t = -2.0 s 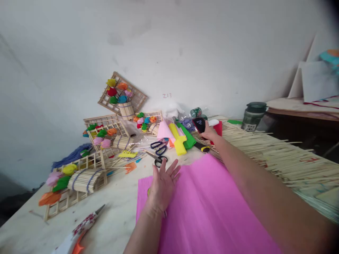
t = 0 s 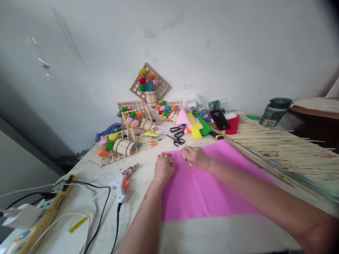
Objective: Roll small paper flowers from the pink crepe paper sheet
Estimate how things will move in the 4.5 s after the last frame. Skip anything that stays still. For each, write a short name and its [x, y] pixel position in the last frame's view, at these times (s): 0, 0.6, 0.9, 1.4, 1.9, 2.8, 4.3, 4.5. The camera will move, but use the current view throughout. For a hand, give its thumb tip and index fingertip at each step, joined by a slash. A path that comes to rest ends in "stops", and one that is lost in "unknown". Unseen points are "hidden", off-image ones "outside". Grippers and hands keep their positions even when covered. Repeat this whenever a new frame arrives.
white pen: [185, 158] [181, 153] [182, 149] [185, 152] [182, 147] [178, 152] [179, 149] [182, 149]
left hand: [174, 163]/[173, 156] [182, 173]/[174, 161] stops
right hand: [184, 155]/[182, 155] [176, 151]/[174, 149] [178, 149]/[175, 145] [179, 147]/[176, 145] [175, 151]/[174, 151] [171, 153]/[169, 154] [171, 152]/[171, 153] [173, 151]/[172, 151]

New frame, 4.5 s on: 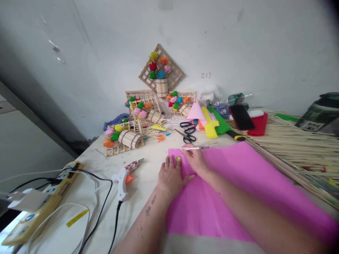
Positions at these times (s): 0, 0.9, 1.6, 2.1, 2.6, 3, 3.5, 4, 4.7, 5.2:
white pen: [194, 148] [185, 146] stops
right hand: [182, 150]/[181, 149] [177, 153]/[179, 154] stops

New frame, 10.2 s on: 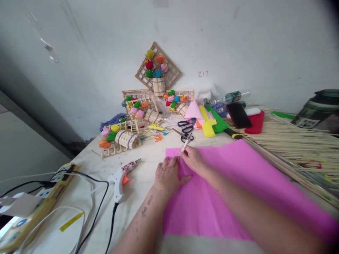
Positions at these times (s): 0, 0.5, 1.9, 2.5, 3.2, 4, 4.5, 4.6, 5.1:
left hand: [192, 175]/[181, 159] [191, 175]/[182, 159] [183, 173]/[181, 159] [182, 172]/[181, 160] [176, 166]/[174, 155] [176, 167]/[176, 156] stops
right hand: [180, 151]/[181, 153] [180, 152]/[181, 154] [179, 154]/[181, 156] [179, 153]/[181, 155] [177, 156]/[180, 157] stops

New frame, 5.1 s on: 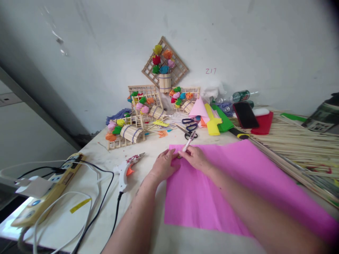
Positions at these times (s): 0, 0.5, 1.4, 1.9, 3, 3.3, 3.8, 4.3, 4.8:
white pen: [188, 143] [187, 146] [186, 144] [192, 158] [195, 151] [196, 149] [204, 143] stops
small round yellow disc: hidden hidden hidden [178, 153] [177, 152] [177, 151] [189, 146] [189, 146] [192, 146]
left hand: [178, 165]/[179, 151] [178, 166]/[175, 150] [179, 166]/[177, 151] [179, 165]/[177, 148] [176, 152]/[173, 151] [176, 151]/[174, 152] [192, 148]/[186, 148] [191, 147]/[184, 146] [182, 147]/[178, 143]
right hand: [180, 152]/[182, 154] [178, 154]/[179, 154] [178, 153]/[180, 155] [183, 152]/[178, 152] [189, 147]/[187, 146] [189, 147]/[188, 146] [194, 146]/[193, 140] [194, 146]/[193, 141] [195, 146]/[196, 142]

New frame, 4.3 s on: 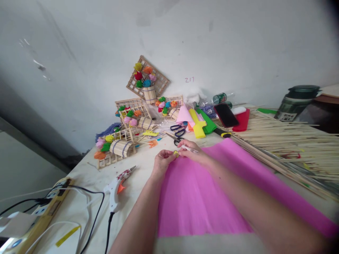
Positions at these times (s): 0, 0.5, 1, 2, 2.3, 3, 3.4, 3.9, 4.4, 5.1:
white pen: [190, 149] [190, 147] [184, 154] [183, 155] [184, 155] [184, 155] [184, 155] [194, 147] [189, 153] [189, 149]
small round yellow disc: [176, 153] [179, 152] [177, 162] stops
left hand: [178, 154]/[172, 154] [171, 155]/[167, 151] [177, 167]/[172, 156] [177, 165]/[174, 162] [178, 166]/[174, 162] stops
right hand: [180, 153]/[179, 148] [182, 153]/[182, 148] [181, 161]/[178, 155] [179, 161]/[178, 156] [180, 161]/[178, 155] [180, 160]/[179, 155] [181, 160]/[179, 155] [181, 144]/[178, 145] [178, 152]/[177, 150] [178, 151]/[179, 152]

